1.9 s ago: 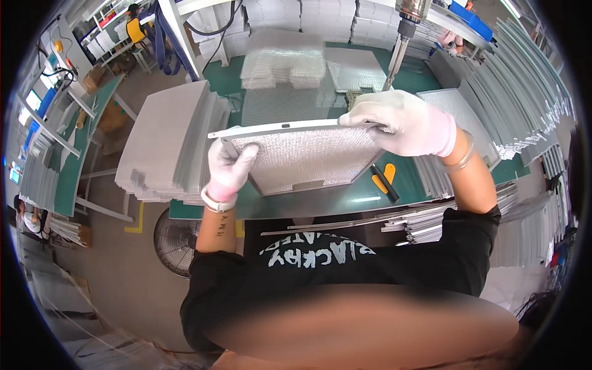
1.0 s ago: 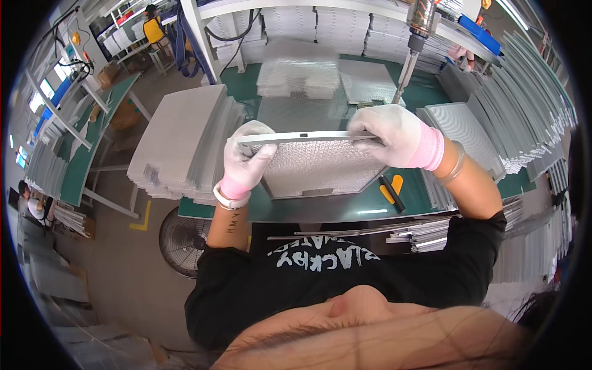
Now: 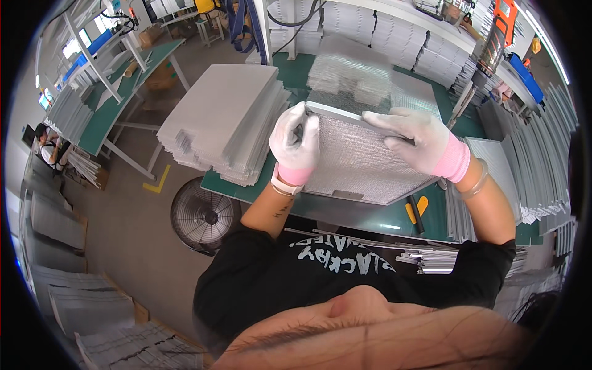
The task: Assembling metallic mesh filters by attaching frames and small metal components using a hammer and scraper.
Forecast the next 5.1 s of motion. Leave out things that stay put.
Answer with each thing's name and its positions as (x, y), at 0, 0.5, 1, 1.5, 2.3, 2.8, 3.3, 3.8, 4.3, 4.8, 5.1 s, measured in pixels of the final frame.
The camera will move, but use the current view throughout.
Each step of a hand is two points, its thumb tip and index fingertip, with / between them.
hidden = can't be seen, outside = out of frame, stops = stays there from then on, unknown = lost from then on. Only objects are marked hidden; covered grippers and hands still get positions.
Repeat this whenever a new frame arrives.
framed metal mesh filter: (356, 157) (353, 162) (352, 167) (359, 159) (336, 197) (333, 217) (334, 223) (331, 222) (325, 216) (371, 192) (346, 163)
yellow plastic scraper: (417, 209) (417, 209) (417, 209) (417, 209) (417, 209) (427, 215) (411, 211) (319, 177) (411, 190) (432, 208) (432, 208)
hammer with yellow-green tip: (414, 209) (414, 209) (414, 209) (414, 209) (414, 209) (414, 209) (414, 209) (414, 209) (414, 209) (417, 207) (441, 208)
left hand: (314, 119)/(301, 105) (311, 123)/(304, 108) (321, 127)/(316, 114) (316, 125)/(310, 105) (298, 129)/(298, 121) (301, 155)/(303, 153) (295, 157)/(305, 157) (288, 157)/(300, 156) (279, 155)/(291, 154) (425, 196)/(423, 190) (408, 201)/(410, 186)
right hand: (394, 142)/(365, 114) (387, 147)/(365, 123) (334, 131)/(342, 123) (372, 137)/(375, 120) (432, 199)/(425, 189) (420, 228)/(427, 218) (403, 225)/(409, 211) (309, 185)/(316, 183) (402, 203)/(408, 194) (409, 217)/(416, 201) (432, 234)/(437, 212)

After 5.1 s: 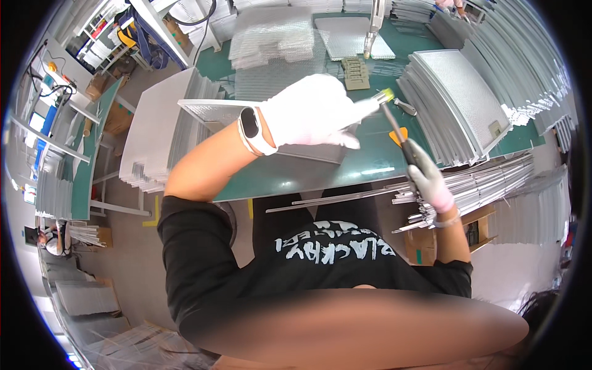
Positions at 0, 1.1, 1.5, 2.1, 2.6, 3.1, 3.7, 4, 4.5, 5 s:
framed metal mesh filter: (268, 129) (268, 119) (268, 119) (268, 118) (207, 160) (310, 148) (463, 85) (462, 91) stops
hammer with yellow-green tip: (401, 137) (448, 122) (423, 126) (413, 131) (374, 140) (375, 142) (376, 144) (376, 144) (376, 145) (500, 170)
left hand: (355, 143)/(353, 125) (342, 115)/(337, 94) (349, 121)/(342, 90) (351, 120)/(341, 94) (137, 179)/(155, 165) (213, 94)/(224, 85) (160, 173)/(144, 170) (162, 166)/(143, 163) (219, 151)/(196, 130) (439, 91)/(443, 79)
right hand: (411, 167)/(410, 141) (437, 166)/(455, 135) (448, 168)/(444, 133) (430, 167)/(420, 137) (384, 154)/(385, 134) (396, 145)/(401, 121) (502, 126)/(507, 122) (499, 131)/(508, 129) (394, 159)/(397, 144) (505, 203)/(505, 185)

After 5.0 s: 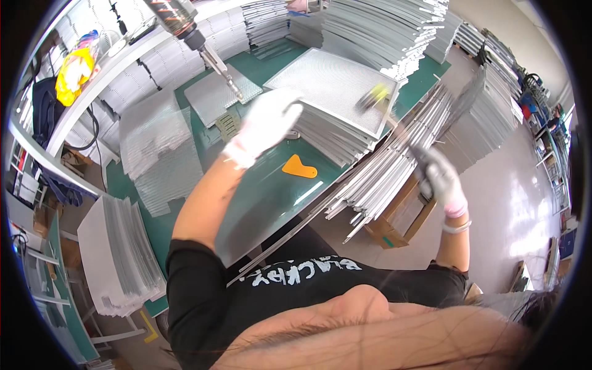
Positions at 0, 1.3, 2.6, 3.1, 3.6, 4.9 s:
hammer with yellow-green tip: (405, 139) (290, 191) (272, 180) stops
coarse notched mesh sheet: (168, 174) (168, 174) (189, 116) (199, 135) (208, 202) (207, 206)
fine grey mesh sheet: (100, 254) (100, 254) (99, 264) (172, 235) (202, 210) (208, 207)
left hand: (302, 110)/(302, 95) (132, 259)/(114, 252) (83, 280)/(75, 277) (222, 270)/(205, 273) (172, 238)/(188, 220) (202, 233)/(175, 225)
right hand: (428, 165)/(418, 148) (314, 205)/(302, 191) (194, 99)/(192, 96) (249, 107)/(240, 108) (258, 178)/(250, 170) (240, 194)/(238, 171)

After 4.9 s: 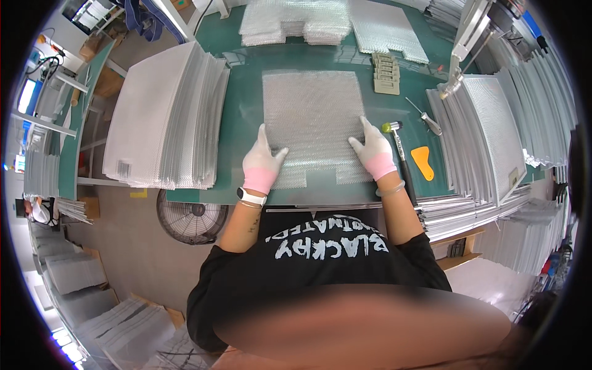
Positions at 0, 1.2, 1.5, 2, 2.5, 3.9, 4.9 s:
coarse notched mesh sheet: (314, 128) (315, 129) (315, 129) (315, 129) (314, 128) (316, 148) (312, 151)
fine grey mesh sheet: (314, 129) (315, 131) (315, 131) (315, 131) (314, 130) (316, 150) (312, 153)
shiny notched mesh sheet: (386, 29) outside (323, 7) (315, 107) (314, 126) (316, 147) (312, 151)
left hand: (287, 150)/(262, 123) (269, 165)/(260, 136) (301, 144)/(303, 124) (284, 154)/(263, 127) (291, 158)/(275, 132) (300, 204)/(306, 204) (309, 208)/(315, 210)
right hand: (352, 139)/(364, 116) (411, 5)/(432, 12) (346, 102)/(378, 64) (371, 155)/(389, 122) (357, 159)/(367, 136) (328, 214)/(325, 215) (337, 202)/(334, 211)

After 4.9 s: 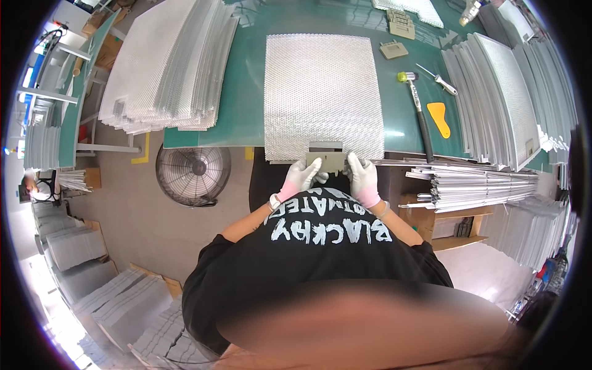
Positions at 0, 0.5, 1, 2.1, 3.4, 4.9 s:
coarse notched mesh sheet: (324, 96) (329, 94) (332, 115) (327, 75) (327, 75) (298, 60)
fine grey mesh sheet: (324, 98) (329, 96) (332, 116) (327, 76) (327, 76) (299, 62)
shiny notched mesh sheet: (324, 95) (329, 93) (332, 114) (327, 74) (327, 74) (298, 59)
olive-grey latch piece: (327, 162) (339, 153) (361, 174) (319, 101) (319, 101) (310, 98)
aluminium frame strip: hidden hidden hidden (312, 165) (320, 185) (335, 210)
left hand: (318, 158)/(324, 162) (348, 127)/(359, 100) (358, 156)/(368, 133) (280, 168)/(295, 151) (336, 143)/(352, 137) (251, 107)/(242, 81)
right hand: (349, 154)/(345, 163) (346, 152)/(333, 160) (363, 164)/(365, 159) (357, 196)/(361, 185) (368, 143)/(379, 115) (362, 91)/(359, 84)

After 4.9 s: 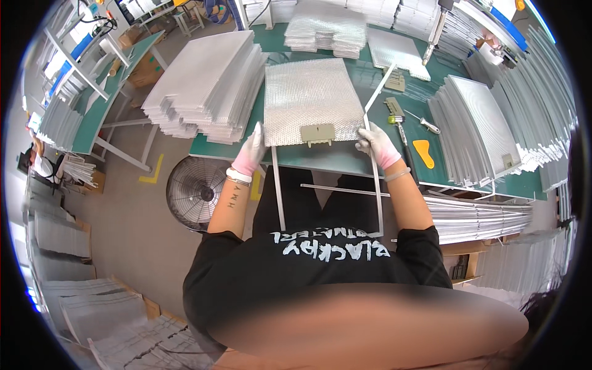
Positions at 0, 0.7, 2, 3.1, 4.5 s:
coarse notched mesh sheet: (312, 102) (327, 92) outside (345, 2) (342, 68)
fine grey mesh sheet: (312, 103) (327, 94) outside (344, 3) (342, 69)
shiny notched mesh sheet: (312, 101) (327, 91) outside (344, 2) (342, 68)
olive-grey latch piece: (317, 134) (333, 137) (337, 60) (342, 75) (335, 111)
aluminium frame strip: (331, 232) (330, 234) (325, 144) (336, 123) (333, 118)
left hand: (269, 137)/(267, 113) (279, 133)/(276, 116) (259, 46)/(259, 34) (275, 57)/(269, 37) (284, 71)/(283, 54)
right hand: (359, 130)/(356, 125) (381, 137)/(378, 127) (404, 67)/(406, 75) (410, 72)/(414, 68) (405, 91)/(406, 89)

